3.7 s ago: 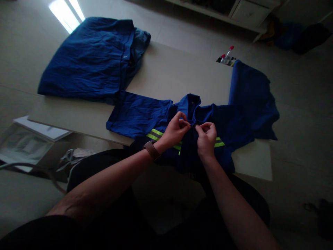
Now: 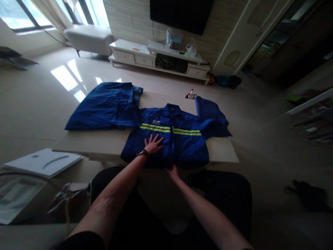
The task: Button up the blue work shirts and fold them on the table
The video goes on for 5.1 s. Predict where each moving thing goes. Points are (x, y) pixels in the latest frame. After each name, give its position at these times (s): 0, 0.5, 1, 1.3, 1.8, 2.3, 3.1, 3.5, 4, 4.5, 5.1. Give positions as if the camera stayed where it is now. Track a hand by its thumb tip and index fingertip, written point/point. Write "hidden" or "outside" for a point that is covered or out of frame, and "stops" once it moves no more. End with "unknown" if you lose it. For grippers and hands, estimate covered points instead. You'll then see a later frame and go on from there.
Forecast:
right hand: (164, 166)/(167, 160) (175, 173)/(169, 163) (176, 178)/(175, 175) (209, 139)/(211, 140) (213, 131)/(213, 132) (191, 142)/(189, 135) (191, 149)/(188, 142) (191, 149)/(188, 142) (191, 149)/(188, 142) (191, 150)/(188, 142) (204, 159)/(205, 159)

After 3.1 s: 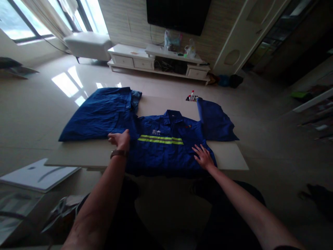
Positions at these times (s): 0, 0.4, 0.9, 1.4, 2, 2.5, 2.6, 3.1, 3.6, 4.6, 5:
blue work shirt with yellow stripes: (168, 147) (168, 147) (171, 147) (172, 147) (169, 146) (172, 153) (173, 155) (178, 179) (173, 171) (171, 153) (170, 153)
left hand: (132, 131)/(121, 130) (136, 130)/(136, 129) (149, 143)/(154, 138) (152, 149)/(154, 143) unknown
right hand: (195, 156)/(192, 148) (195, 156)/(192, 148) (195, 156)/(192, 148) (195, 156)/(192, 148) (210, 166)/(210, 166) (214, 165)/(211, 164) (215, 169)/(213, 167) (243, 209)/(227, 187) (265, 189)/(262, 185) (205, 162)/(206, 164) (210, 163)/(208, 160)

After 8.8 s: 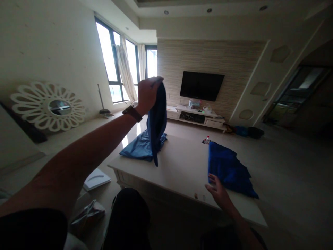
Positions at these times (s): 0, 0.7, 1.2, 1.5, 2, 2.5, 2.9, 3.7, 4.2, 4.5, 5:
blue work shirt with yellow stripes: (157, 122) (185, 186) (195, 174) (189, 186) (171, 178) (186, 173) (187, 184) (185, 169) (181, 195) (190, 138) (193, 114)
left hand: (160, 82)/(163, 83) (158, 115)/(158, 116) (219, 189)/(214, 173) (195, 156)/(193, 158) (168, 134)/(164, 133) (165, 147)/(164, 137) (161, 150)/(161, 144) (154, 133)/(150, 131) unknown
right hand: (207, 185)/(208, 176) (222, 161)/(220, 160) (212, 157)/(211, 151) (216, 162)/(217, 149) (201, 169)/(205, 172) (232, 184)/(225, 176) unknown

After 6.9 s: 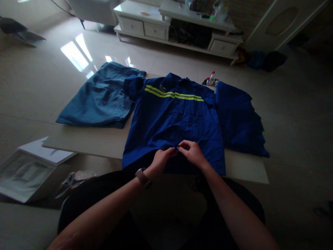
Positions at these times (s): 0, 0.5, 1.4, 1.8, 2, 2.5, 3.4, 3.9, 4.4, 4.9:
left hand: (177, 148)/(175, 151) (179, 152)/(175, 153) (173, 150)/(170, 150) (178, 168)/(178, 173) (179, 168)/(180, 174) (186, 164)/(181, 171) (172, 146)/(176, 146) (172, 149)/(176, 147) (174, 148)/(175, 147) (173, 146)/(176, 145)
right hand: (178, 147)/(178, 149) (176, 147)/(177, 150) (178, 148)/(180, 150) (202, 137)/(203, 138) (183, 144)/(184, 138) (182, 143)/(182, 145) (177, 148)/(180, 144) (178, 144)/(179, 145) stops

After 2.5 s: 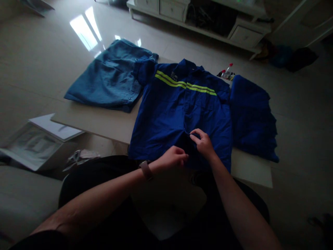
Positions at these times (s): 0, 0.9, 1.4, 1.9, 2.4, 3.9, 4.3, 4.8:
blue work shirt with yellow stripes: (183, 115) (181, 118) (182, 118) (182, 118) (182, 118) (182, 121) (179, 123) (180, 124)
left hand: (192, 157)/(186, 163) (179, 136)/(183, 137) (179, 140)/(183, 139) (181, 139)/(181, 139) (180, 137)/(183, 136) (183, 152)/(175, 154) (179, 140)/(179, 139) (179, 141)/(181, 145)
right hand: (190, 135)/(190, 137) (184, 139)/(188, 136) (186, 136)/(186, 137) (184, 137)/(185, 135) (185, 135)/(186, 136) (187, 135)/(185, 135) (183, 139)/(184, 140) (187, 136)/(187, 138)

